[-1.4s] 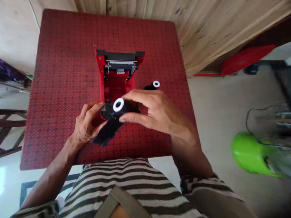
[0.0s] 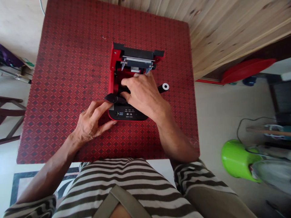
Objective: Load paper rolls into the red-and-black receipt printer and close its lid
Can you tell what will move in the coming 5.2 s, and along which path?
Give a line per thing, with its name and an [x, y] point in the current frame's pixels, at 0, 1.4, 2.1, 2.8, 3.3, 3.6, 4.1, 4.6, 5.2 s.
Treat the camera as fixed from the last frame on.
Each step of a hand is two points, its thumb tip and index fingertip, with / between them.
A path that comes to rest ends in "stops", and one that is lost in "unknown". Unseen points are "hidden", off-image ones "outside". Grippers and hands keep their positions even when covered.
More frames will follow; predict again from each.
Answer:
red-and-black receipt printer: [132, 85] [138, 86] [134, 91] [135, 94] [133, 93] [132, 93] [132, 93] [132, 93] [130, 88]
black paper roll with white core: [123, 91] [130, 93] stops
left hand: [115, 121]/[111, 101] [137, 67]/[137, 49] [124, 119]/[130, 95] [125, 125]/[130, 95] [116, 121]/[112, 100] [116, 120]/[115, 103] [116, 120]/[114, 103] [117, 121]/[115, 103] [118, 120]/[111, 103]
right hand: [124, 90]/[123, 91] [131, 109]/[121, 108] [139, 111]/[131, 114] [138, 114]/[135, 116] [154, 115]/[151, 93] [147, 128]/[150, 91] [143, 127]/[148, 92] stops

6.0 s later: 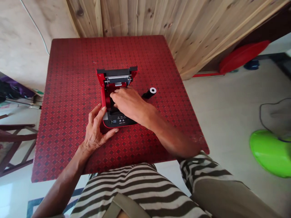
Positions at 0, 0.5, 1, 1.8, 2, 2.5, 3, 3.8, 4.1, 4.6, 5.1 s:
black paper roll with white core: [114, 102] [122, 99] [157, 124] [141, 130] stops
black paper roll with white core: [151, 93] [151, 93] [151, 93] [152, 93] [151, 93] [127, 116] [115, 103] [115, 105] [118, 105] hidden hidden
left hand: [118, 130]/[104, 108] [117, 129]/[105, 107] [118, 129]/[105, 108] [118, 129]/[105, 107] [118, 129]/[105, 107] [118, 130]/[105, 107] [118, 130]/[106, 108] [104, 130]/[94, 101] [103, 91]/[86, 55] [119, 119]/[116, 89] [120, 137]/[118, 103]
right hand: [114, 98]/[112, 101] [122, 102]/[118, 98] [156, 129]/[154, 120] [149, 98]/[151, 89] [147, 97]/[148, 91] [133, 121]/[125, 112] [118, 101]/[117, 106] [117, 114]/[116, 117] [122, 112]/[118, 115] [124, 117]/[117, 117] [125, 116]/[120, 116]

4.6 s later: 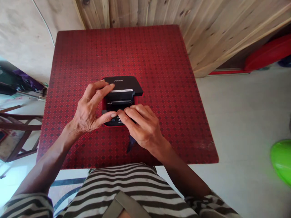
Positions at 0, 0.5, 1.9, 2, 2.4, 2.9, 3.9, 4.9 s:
left hand: [117, 117]/[115, 86] [118, 136]/[117, 101] [115, 127]/[105, 111] [114, 127]/[105, 111] stops
right hand: [123, 116]/[116, 115] [124, 115]/[119, 115] [138, 102]/[130, 100] [138, 102]/[130, 101] [138, 102]/[129, 103] [137, 104]/[129, 103] [136, 104]/[130, 104] [140, 100]/[132, 98]

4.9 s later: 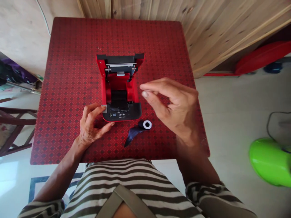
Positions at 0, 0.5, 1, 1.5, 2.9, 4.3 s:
black paper roll with white core: [145, 125] [145, 125] [145, 125] [145, 125] [117, 95] [114, 102]
black paper roll with white core: [119, 97] [115, 95] [121, 91] [156, 90] hidden [155, 91]
left hand: [114, 122]/[106, 106] [116, 124]/[103, 98] [116, 124]/[102, 98] [116, 123]/[102, 98] [116, 124]/[104, 99] [109, 126]/[100, 97]
right hand: [144, 93]/[137, 91] [116, 93]/[114, 95] [122, 96]/[118, 91] [151, 93]/[156, 89] [118, 98]/[109, 95] [110, 121]/[106, 102]

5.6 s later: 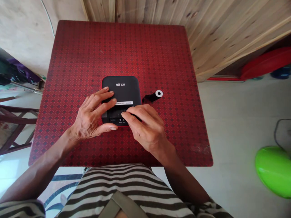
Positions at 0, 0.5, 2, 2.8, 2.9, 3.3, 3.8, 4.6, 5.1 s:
red-and-black receipt printer: [121, 101] [121, 101] [121, 101] [123, 103] [124, 102] [124, 103] [124, 103] [126, 94] [125, 92]
left hand: [116, 130]/[118, 102] [119, 135]/[120, 102] [115, 127]/[106, 110] [115, 130]/[104, 112] [115, 130]/[105, 113] [115, 129]/[104, 115] [115, 130]/[106, 115] [116, 131]/[106, 115] [115, 131]/[104, 113]
right hand: [129, 117]/[121, 117] [128, 118]/[120, 117] [136, 129]/[138, 104] [142, 130]/[138, 108] [143, 129]/[138, 108] [142, 129]/[138, 108] [142, 129]/[138, 108] [145, 128]/[145, 108] [119, 100]/[119, 101]

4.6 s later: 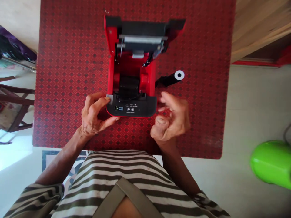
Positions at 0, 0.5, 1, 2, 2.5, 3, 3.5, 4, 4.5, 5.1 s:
red-and-black receipt printer: [135, 74] [134, 71] [133, 72] [132, 71] [132, 71] [134, 71] [129, 74] stops
black paper roll with white core: [130, 85] [130, 85] [129, 84] [158, 118] stops
black paper roll with white core: [175, 78] [175, 78] [175, 78] [175, 78] [174, 78] [156, 81] [126, 86] [125, 84] [127, 84] [119, 86]
left hand: [121, 118]/[109, 100] [119, 118]/[108, 97] [119, 117]/[108, 95] [118, 116]/[105, 94] [118, 116]/[107, 95] stops
right hand: [159, 118]/[163, 92] [126, 81]/[126, 82] [126, 84]/[125, 85] [153, 124]/[159, 116] [164, 83]/[170, 72] unknown

